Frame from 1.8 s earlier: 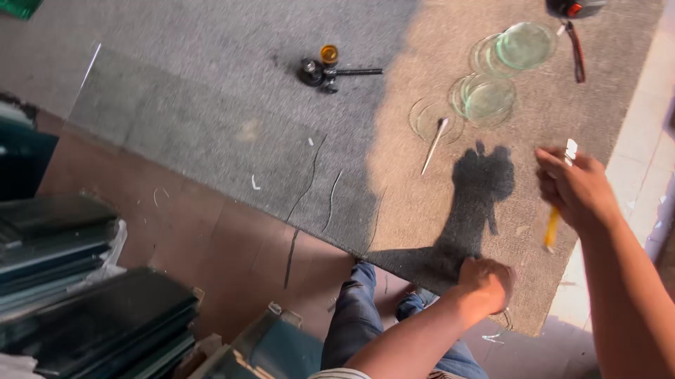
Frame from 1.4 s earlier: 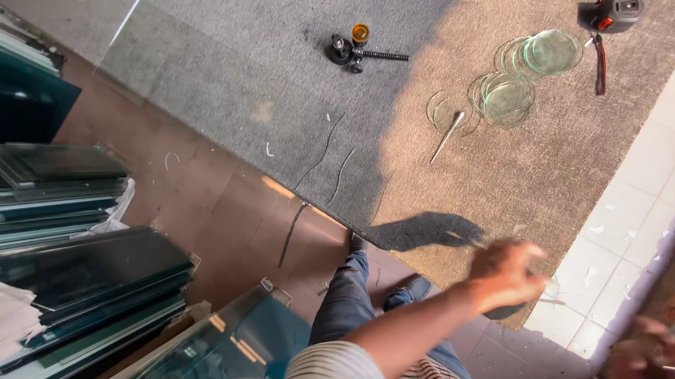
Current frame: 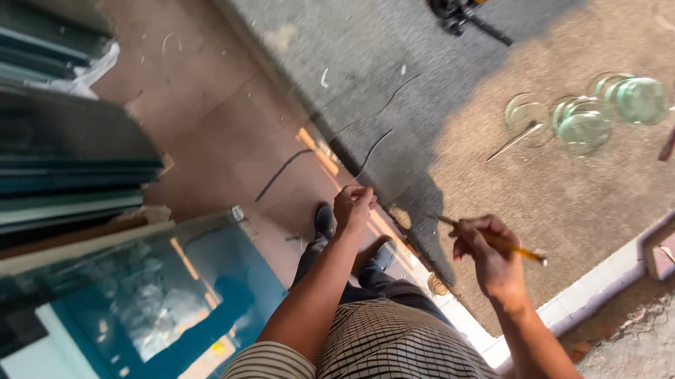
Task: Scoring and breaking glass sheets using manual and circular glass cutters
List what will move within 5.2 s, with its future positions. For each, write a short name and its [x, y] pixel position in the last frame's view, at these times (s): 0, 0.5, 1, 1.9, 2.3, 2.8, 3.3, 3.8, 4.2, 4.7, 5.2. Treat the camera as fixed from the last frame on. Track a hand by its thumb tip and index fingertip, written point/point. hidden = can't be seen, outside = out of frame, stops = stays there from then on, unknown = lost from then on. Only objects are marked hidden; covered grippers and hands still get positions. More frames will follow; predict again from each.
yellow-handled glass cutter: [489, 240] [448, 207] [432, 213] [490, 229] [550, 288] [536, 318] [502, 292] [492, 292] [494, 310] outside outside
small clear glass piece: [390, 174] [390, 170] [392, 165] [401, 182] [414, 198] [472, 229] [470, 226] [469, 225] [480, 228] [504, 222] [569, 285]
left hand: [370, 187]/[370, 191] [378, 186]/[375, 190] [386, 178]/[379, 186] [387, 203]/[382, 207] [427, 233]/[427, 236] [422, 225]/[416, 218] [427, 223]/[418, 214] [440, 226]/[421, 215] [464, 233]/[445, 218] [515, 259]/[514, 258] [564, 300]/[552, 290]
right hand: [463, 227]/[460, 231] [415, 200]/[420, 202] [412, 203]/[419, 211] [462, 216]/[466, 221] [531, 265]/[531, 273] [522, 297]/[526, 301] [489, 271]/[493, 277] [484, 270]/[487, 278] [477, 290]/[483, 288] [555, 377]/[561, 366] outside

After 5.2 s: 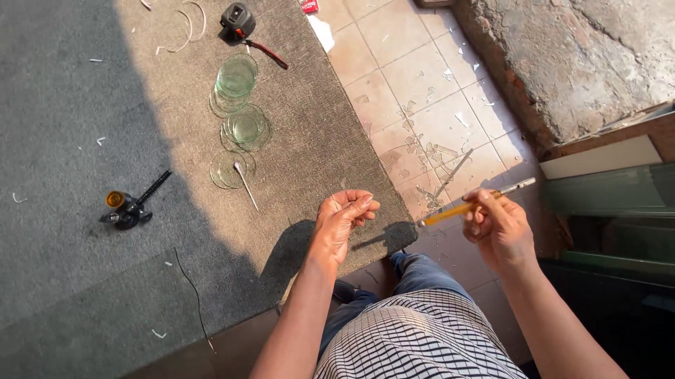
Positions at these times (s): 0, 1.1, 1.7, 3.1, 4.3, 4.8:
yellow-handled glass cutter: [475, 204] [466, 185] [460, 167] [380, 223] [353, 233] [364, 243]
small clear glass piece: [346, 205] [363, 201] [370, 195] [311, 220] stops
left hand: [372, 196]/[369, 195] [386, 201]/[383, 201] [390, 194]/[389, 194] [286, 262]/[243, 259] [306, 274]/[245, 256] [304, 264]/[260, 247]
right hand: [480, 190]/[464, 194] [474, 176]/[460, 177] [475, 158]/[455, 160] [356, 229]/[356, 225] [337, 228]/[342, 231] [350, 242]/[352, 240]

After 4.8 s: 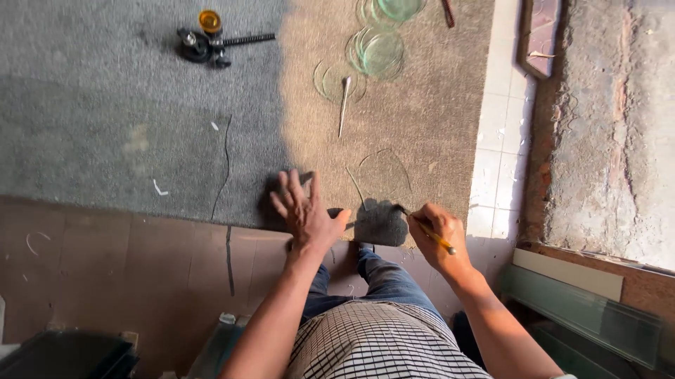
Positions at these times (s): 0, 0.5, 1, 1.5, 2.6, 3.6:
yellow-handled glass cutter: [428, 231] [499, 253] [534, 255] [544, 240] [581, 253] [562, 243]
small clear glass piece: [381, 179] [387, 176] [379, 196] [458, 201] [503, 192] [511, 177]
left hand: [349, 214]/[318, 172] [387, 184]/[364, 154] [384, 192]/[382, 193] [479, 193]/[470, 190] [496, 185]/[490, 180] [504, 186]/[490, 180]
right hand: [414, 222]/[419, 222] [492, 251]/[509, 237] [536, 245]/[518, 273] [566, 238]/[543, 232] [609, 256]/[587, 247] [590, 248]/[571, 243]

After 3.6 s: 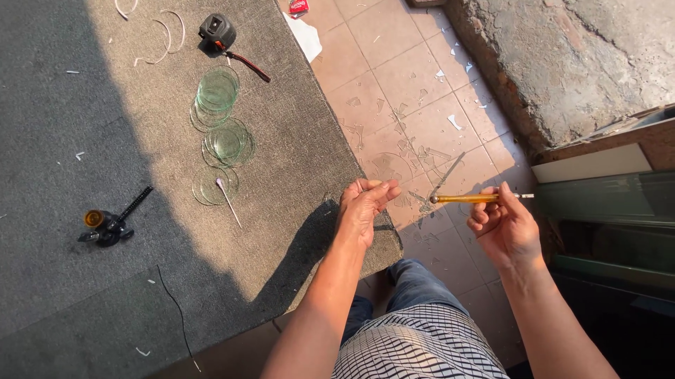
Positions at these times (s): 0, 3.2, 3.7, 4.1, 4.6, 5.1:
yellow-handled glass cutter: [480, 198] hidden hidden hidden [253, 270] [253, 270]
black circle cutter with amber cap: [110, 225] [110, 225] [110, 225] [110, 225] [128, 343] [141, 373]
right hand: [507, 187]/[486, 193] [267, 213]/[265, 202] unknown

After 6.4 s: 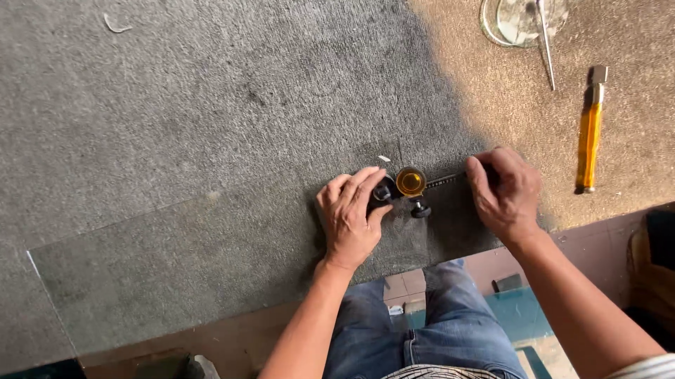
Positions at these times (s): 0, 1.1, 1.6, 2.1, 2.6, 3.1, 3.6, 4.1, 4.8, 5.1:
black circle cutter with amber cap: [406, 187] [406, 192] [404, 191] [405, 189] [404, 176] [404, 175] [405, 176] [397, 174] [386, 177] [392, 176]
left hand: [391, 208]/[382, 173] [379, 197]/[367, 168] [389, 191]/[367, 168] [396, 194]/[364, 159] [390, 194]/[366, 160] [391, 196]/[367, 158] [388, 194]/[370, 160] [386, 196]/[368, 163] [383, 192]/[367, 163] [390, 192]/[368, 158]
right hand: [471, 161]/[472, 168] [462, 184]/[480, 165] [462, 182]/[479, 168] [461, 171]/[477, 156] [461, 159]/[475, 148] [462, 158]/[475, 148] [462, 157]/[474, 148] [396, 176]/[401, 156] [371, 179]/[403, 177] [368, 165]/[394, 171]

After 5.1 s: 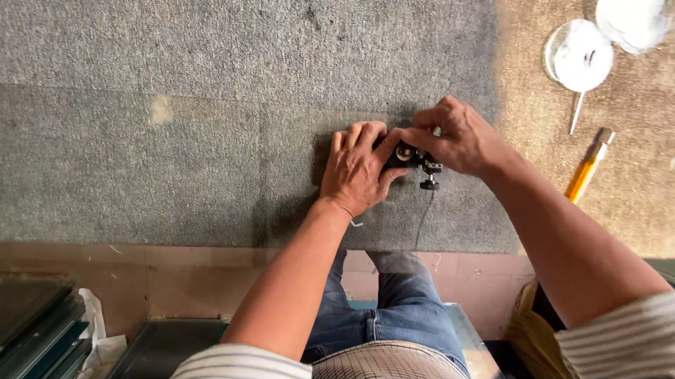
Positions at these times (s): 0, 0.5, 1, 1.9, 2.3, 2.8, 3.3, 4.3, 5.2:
black circle cutter with amber cap: [420, 156] [422, 154] [423, 152] [396, 153] [398, 149] [401, 154] [399, 160] [379, 148] [379, 148]
thin cotton-tipped swab stick: [581, 99] [581, 99] [581, 99] hidden hidden hidden hidden [585, 95] [582, 255]
left hand: [410, 171]/[401, 130] [288, 119]/[254, 93] [273, 99]/[219, 71] [248, 96]/[214, 75] [248, 95]/[215, 77] [254, 95]/[217, 77] [254, 95]/[213, 73] [261, 95]/[211, 68] unknown
right hand: [403, 137]/[423, 152] [507, 152]/[498, 173] [471, 102]/[469, 121] [319, 155]/[334, 149] [321, 151]/[326, 140] [330, 159]/[343, 147] [326, 168]/[329, 150] [587, 121]/[587, 122] [575, 268]/[572, 267]

